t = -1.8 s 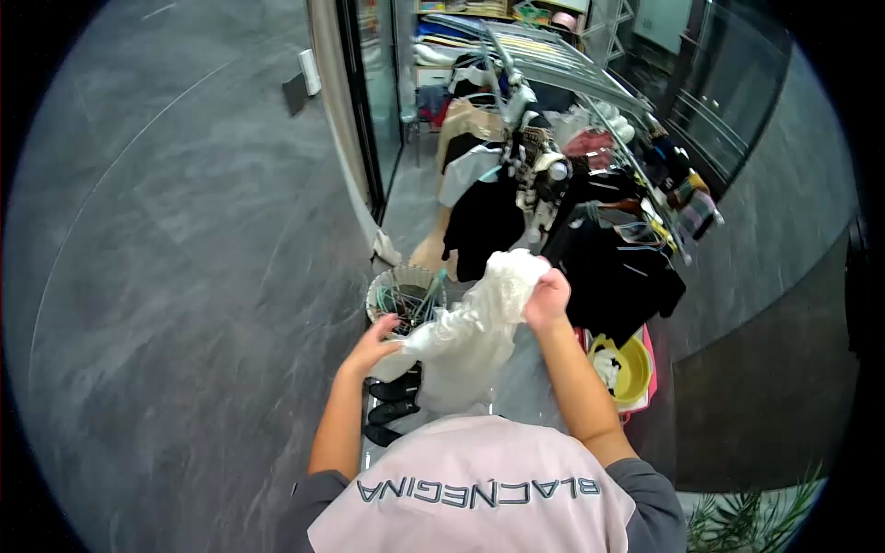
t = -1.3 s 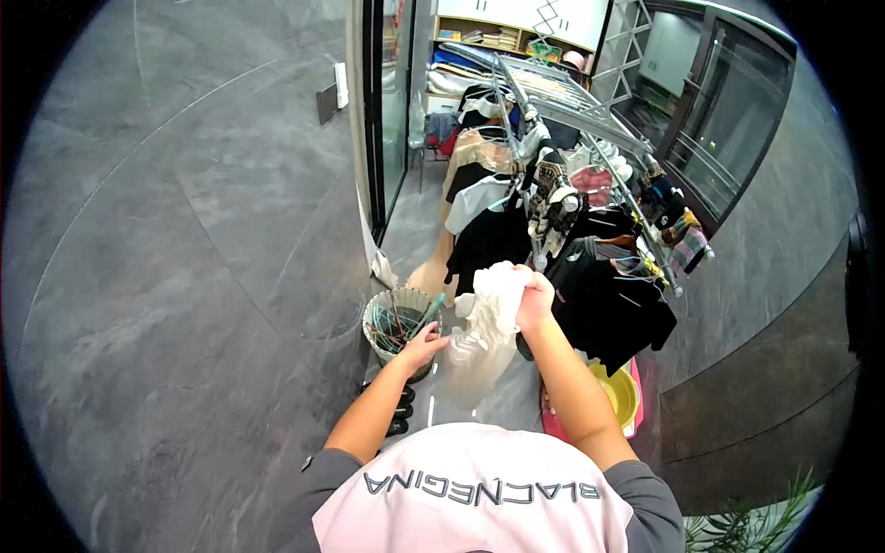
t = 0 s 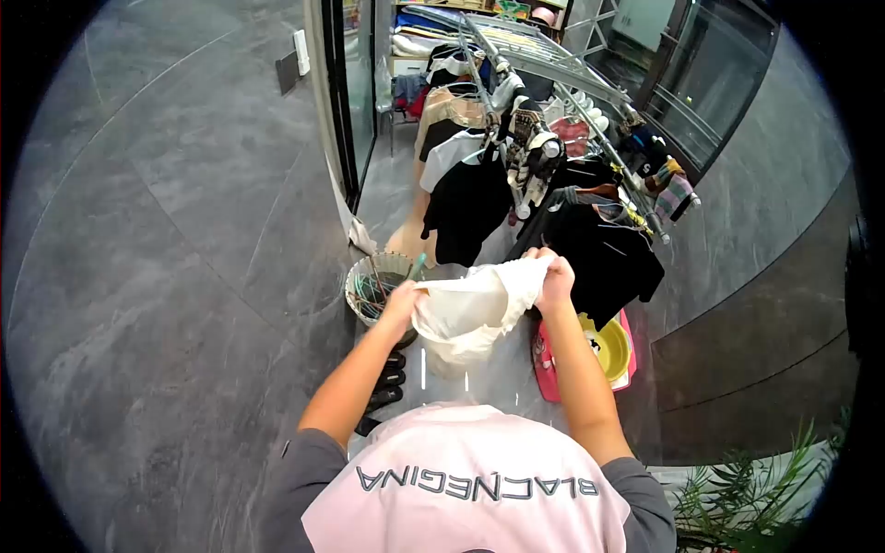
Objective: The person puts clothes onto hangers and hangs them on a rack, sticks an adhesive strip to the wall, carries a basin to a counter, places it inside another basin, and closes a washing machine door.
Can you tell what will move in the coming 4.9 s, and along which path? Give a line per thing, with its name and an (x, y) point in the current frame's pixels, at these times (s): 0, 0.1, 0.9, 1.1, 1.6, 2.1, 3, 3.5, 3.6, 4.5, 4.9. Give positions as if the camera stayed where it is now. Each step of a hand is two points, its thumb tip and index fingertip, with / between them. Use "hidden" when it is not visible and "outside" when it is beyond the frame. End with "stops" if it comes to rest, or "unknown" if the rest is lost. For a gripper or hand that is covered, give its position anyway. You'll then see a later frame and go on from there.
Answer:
white top with yellow tag: (470, 312) (463, 313) (400, 294) (401, 288) (396, 272) (408, 354) (375, 323) (369, 319) (371, 321) (385, 320) (383, 319)
brown wooden hanger: hidden hidden hidden hidden hidden (383, 292) (383, 292) (383, 292) (383, 292) (361, 291) (358, 291)
left hand: (423, 290)/(430, 290) (423, 281)/(431, 283) (353, 274)/(347, 267) (324, 276)/(326, 268) (332, 225)/(336, 208) (332, 316)/(338, 299) (363, 310)/(373, 308) (384, 299)/(372, 304) (389, 295)/(375, 299) (376, 295)/(370, 298) (373, 297)/(366, 299)
right hand: (551, 262)/(543, 268) (523, 267)/(521, 275) (452, 227)/(444, 225) (458, 220)/(449, 215) (491, 207)/(484, 184) (443, 306)/(432, 300) (388, 302)/(383, 302) (393, 290)/(394, 281) (392, 289)/(391, 277) (401, 287)/(395, 284) (405, 287)/(402, 284)

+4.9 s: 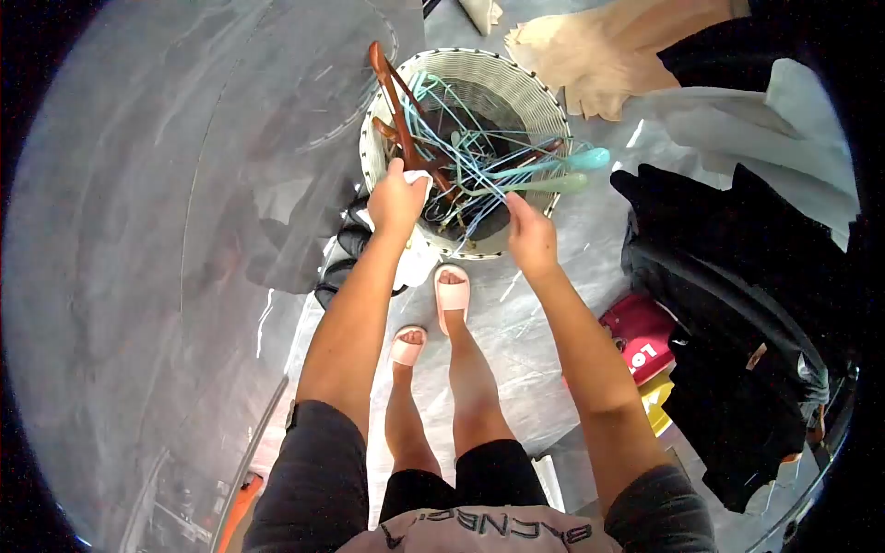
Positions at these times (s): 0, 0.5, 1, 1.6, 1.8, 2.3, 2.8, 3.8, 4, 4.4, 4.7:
white top with yellow tag: (416, 256) (420, 251) (397, 263) (296, 442) (283, 507) outside outside outside outside outside outside
light blue wire hanger: (463, 149) (535, 166) (487, 283) outside outside hidden hidden hidden hidden hidden hidden
brown wooden hanger: (402, 118) (418, 126) (418, 126) (418, 126) (418, 126) hidden hidden hidden hidden hidden hidden
left hand: (422, 176)/(402, 171) (414, 184)/(401, 176) (329, 311)/(329, 307) outside unknown
right hand: (515, 209)/(512, 196) (587, 269)/(583, 257) (529, 426)/(524, 417) outside outside outside outside unknown

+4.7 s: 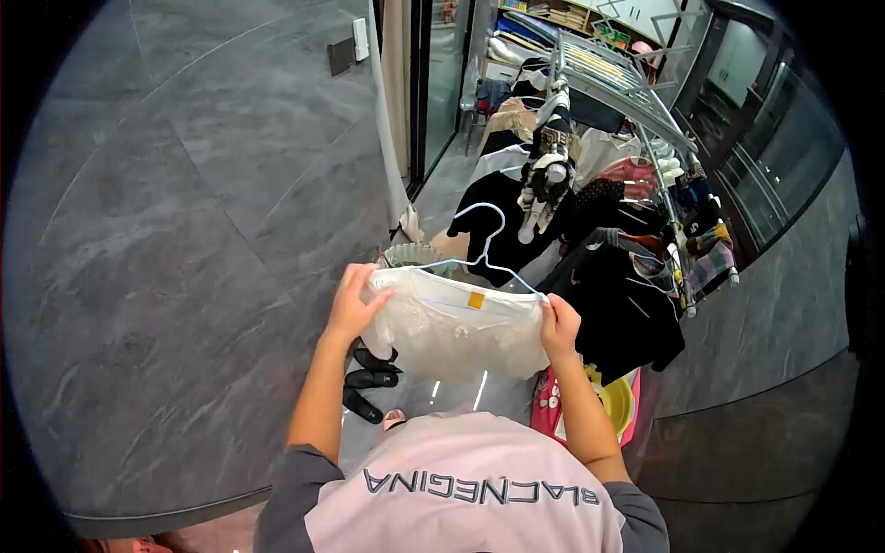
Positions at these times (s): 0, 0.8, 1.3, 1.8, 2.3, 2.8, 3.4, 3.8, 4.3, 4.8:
white top with yellow tag: (456, 326) (429, 339) (502, 349) (587, 336) (633, 342) (614, 344) stops
light blue wire hanger: (477, 270) (437, 289) (528, 316) (623, 316) (666, 309) (656, 314) stops
white T-shirt with gold print: (585, 402) (585, 402) (585, 402) (585, 402) (585, 402) (585, 402) (585, 402) (585, 402) (586, 402) (608, 405)
left hand: (383, 288)/(377, 271) (377, 290)/(375, 284) (481, 358)/(485, 349) (562, 325)/(569, 319) (618, 299)/(628, 297) (608, 298)/(624, 293) (574, 364)/(594, 361) (575, 403)/(581, 398) (579, 406)/(585, 407) (599, 413)/(606, 409)
right hand: (546, 301)/(546, 298) (463, 320)/(468, 331) (519, 344)/(510, 351) (588, 314)/(581, 318) (639, 297)/(632, 304) (626, 301)/(625, 302) (592, 367)/(591, 368) (597, 410)/(600, 414) (585, 411)/(587, 410) (620, 414)/(617, 415)

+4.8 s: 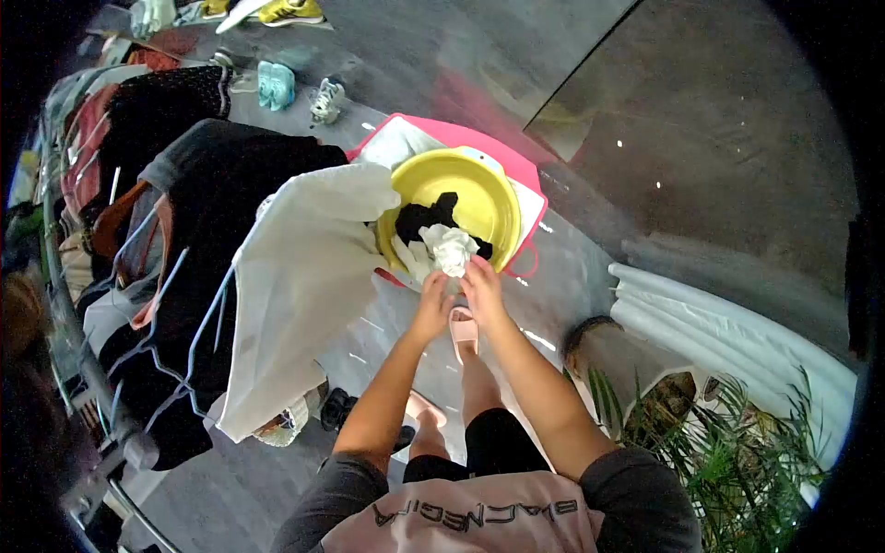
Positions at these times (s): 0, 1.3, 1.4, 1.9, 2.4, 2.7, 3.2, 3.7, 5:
white T-shirt with gold print: (445, 250) outside outside outside outside outside outside outside outside
left hand: (449, 298)/(447, 277) outside outside outside outside outside outside outside outside
right hand: (469, 264)/(470, 256) outside outside outside outside outside outside outside outside

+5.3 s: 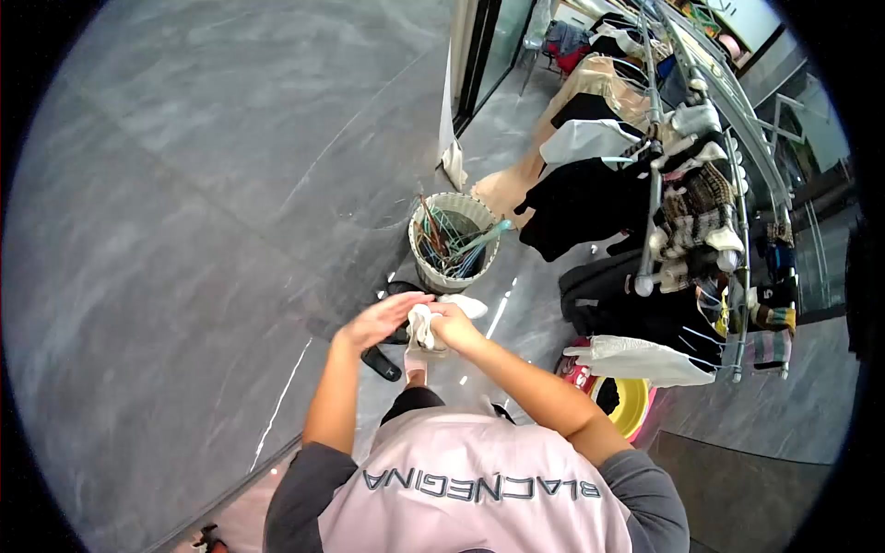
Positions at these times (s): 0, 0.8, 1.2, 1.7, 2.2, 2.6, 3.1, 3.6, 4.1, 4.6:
white T-shirt with gold print: (426, 325) (391, 282) (420, 274) (420, 255) (406, 256) (386, 260) (421, 308) (499, 368) (503, 364) (490, 380)
brown wooden hanger: (434, 229) (434, 229) (435, 222) (420, 230) (435, 216) (458, 184) (519, 218) (526, 257) (573, 293) (545, 358)
left hand: (394, 330)/(423, 294) (399, 252)/(412, 248) (419, 251)/(429, 246) (427, 234)/(432, 233) (422, 215)/(432, 214) (399, 202)/(405, 215) (393, 247)/(387, 250) (477, 365)/(471, 358) (458, 346)/(450, 340) (453, 303)/(460, 303)
right hand: (426, 321)/(409, 319) (447, 266)/(447, 267) (441, 249)/(439, 260) (447, 267)/(452, 272) (448, 266)/(453, 251) (418, 270)/(439, 251) (495, 283)/(502, 277) (517, 333)/(528, 310) (565, 357)/(570, 339) (551, 404)/(558, 394)

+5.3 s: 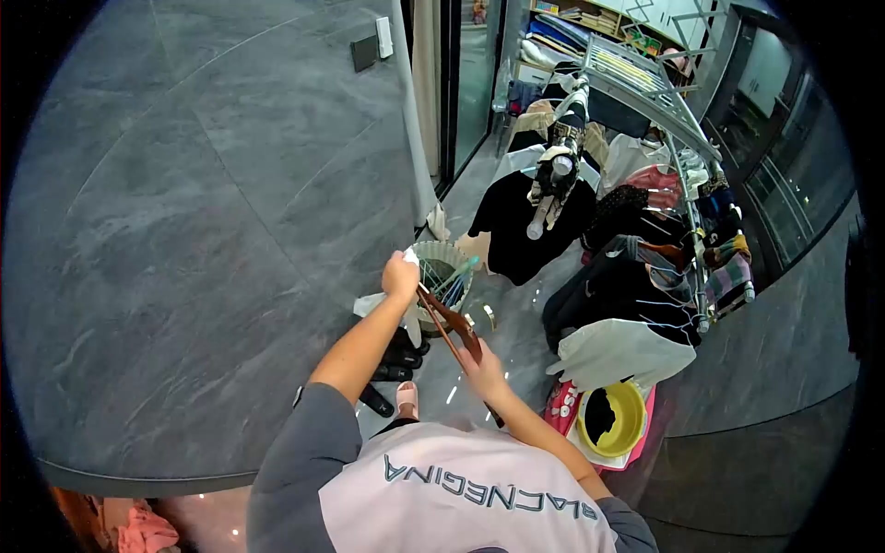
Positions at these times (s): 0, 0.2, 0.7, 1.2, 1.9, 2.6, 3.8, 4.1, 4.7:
white T-shirt with gold print: (408, 311) (404, 294) (450, 301) (426, 305) (389, 318) (393, 339) (402, 321) (393, 318) (417, 268)
brown wooden hanger: (460, 329) (461, 313) (494, 293) (481, 253) (348, 268) (408, 268) (379, 259) (383, 258) (440, 233)
left hand: (409, 257)/(407, 261) (428, 266)/(428, 256) (451, 277)/(446, 246) (443, 262)/(435, 246) (314, 290)/(304, 283) (320, 295)/(316, 301) (333, 293)/(321, 284) (339, 292)/(327, 286) (396, 253)/(385, 250)
right hand: (462, 350)/(466, 348) (457, 323)/(460, 320) (492, 318)/(493, 301) (468, 319)/(467, 308) (478, 262)/(475, 260) (469, 311)/(498, 302) (517, 294)/(519, 295) (465, 293)/(467, 268) (405, 243)/(412, 247)

